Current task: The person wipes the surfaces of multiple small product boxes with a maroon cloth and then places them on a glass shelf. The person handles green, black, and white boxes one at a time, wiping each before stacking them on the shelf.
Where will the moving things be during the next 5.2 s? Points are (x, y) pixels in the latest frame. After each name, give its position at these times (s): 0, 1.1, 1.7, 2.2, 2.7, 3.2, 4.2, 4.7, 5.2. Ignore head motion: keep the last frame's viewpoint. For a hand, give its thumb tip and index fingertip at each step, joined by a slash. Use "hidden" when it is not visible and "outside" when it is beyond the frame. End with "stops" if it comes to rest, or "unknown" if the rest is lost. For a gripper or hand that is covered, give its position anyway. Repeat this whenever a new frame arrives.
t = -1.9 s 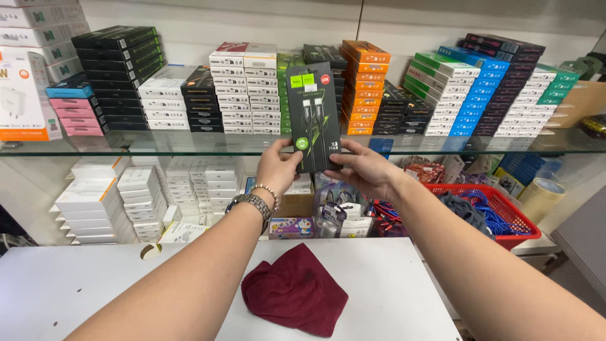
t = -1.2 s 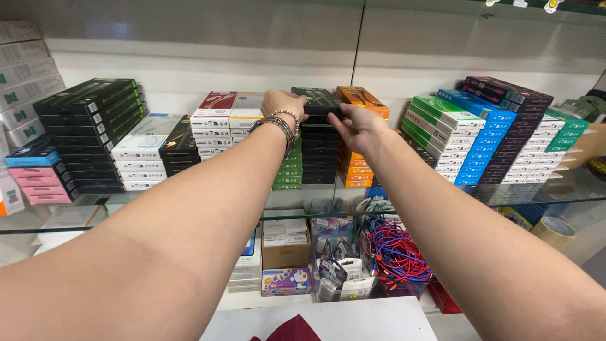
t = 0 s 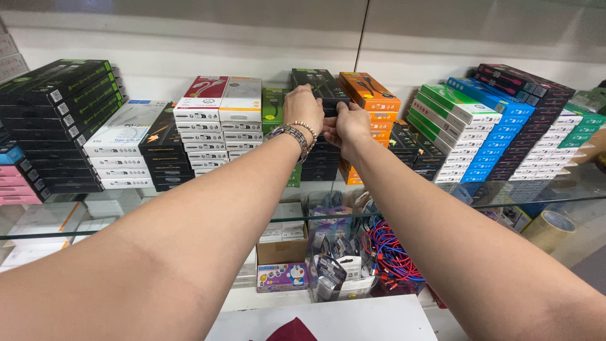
black and green cable boxes: (319, 88) hidden hidden hidden hidden hidden hidden hidden (235, 186)
maroon cloth: (292, 332) (292, 332) (292, 332) (292, 332) (292, 332) (292, 332) (292, 332) (181, 329) (259, 278)
white and yellow charger box: (153, 306) (153, 306) (153, 306) (153, 306) (169, 297) (156, 279) outside outside outside
flat dark gray box: hidden hidden hidden hidden hidden (115, 315) outside stops
left hand: (320, 99)/(311, 90) (297, 274)/(297, 265) (163, 337)/(165, 330) (140, 303)/(131, 308) (163, 287)/(160, 293) (149, 272)/(155, 279) outside outside outside/(172, 331)
right hand: (342, 102)/(335, 105) (315, 237)/(306, 231) (191, 309)/(187, 307) (192, 292)/(199, 296) (167, 302)/(190, 306) (163, 274)/(179, 274) outside/(251, 332) outside (246, 287)/(211, 283)

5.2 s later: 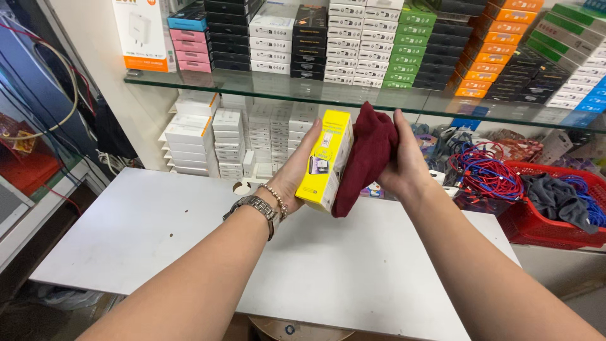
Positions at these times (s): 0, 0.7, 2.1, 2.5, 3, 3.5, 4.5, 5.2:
maroon cloth: (365, 156) (359, 172) (356, 178) (385, 141) (326, 142) (320, 167) (349, 255) (349, 255)
white and yellow charger box: (326, 159) (330, 166) (319, 160) (323, 163) (296, 166) (294, 174) (290, 186) (320, 154)
left hand: (315, 120)/(345, 132) (332, 128)/(355, 145) (351, 173)/(302, 127) (317, 138)/(322, 138) (304, 116)/(324, 126) (280, 156)/(287, 165) (288, 168)/(295, 171) (310, 169)/(311, 172)
right hand: (398, 112)/(365, 116) (365, 128)/(353, 129) (363, 143)/(353, 138) (394, 118)/(400, 116) (305, 169)/(313, 147) (310, 168)/(321, 148) (304, 198)/(300, 195) (343, 172)/(340, 173)

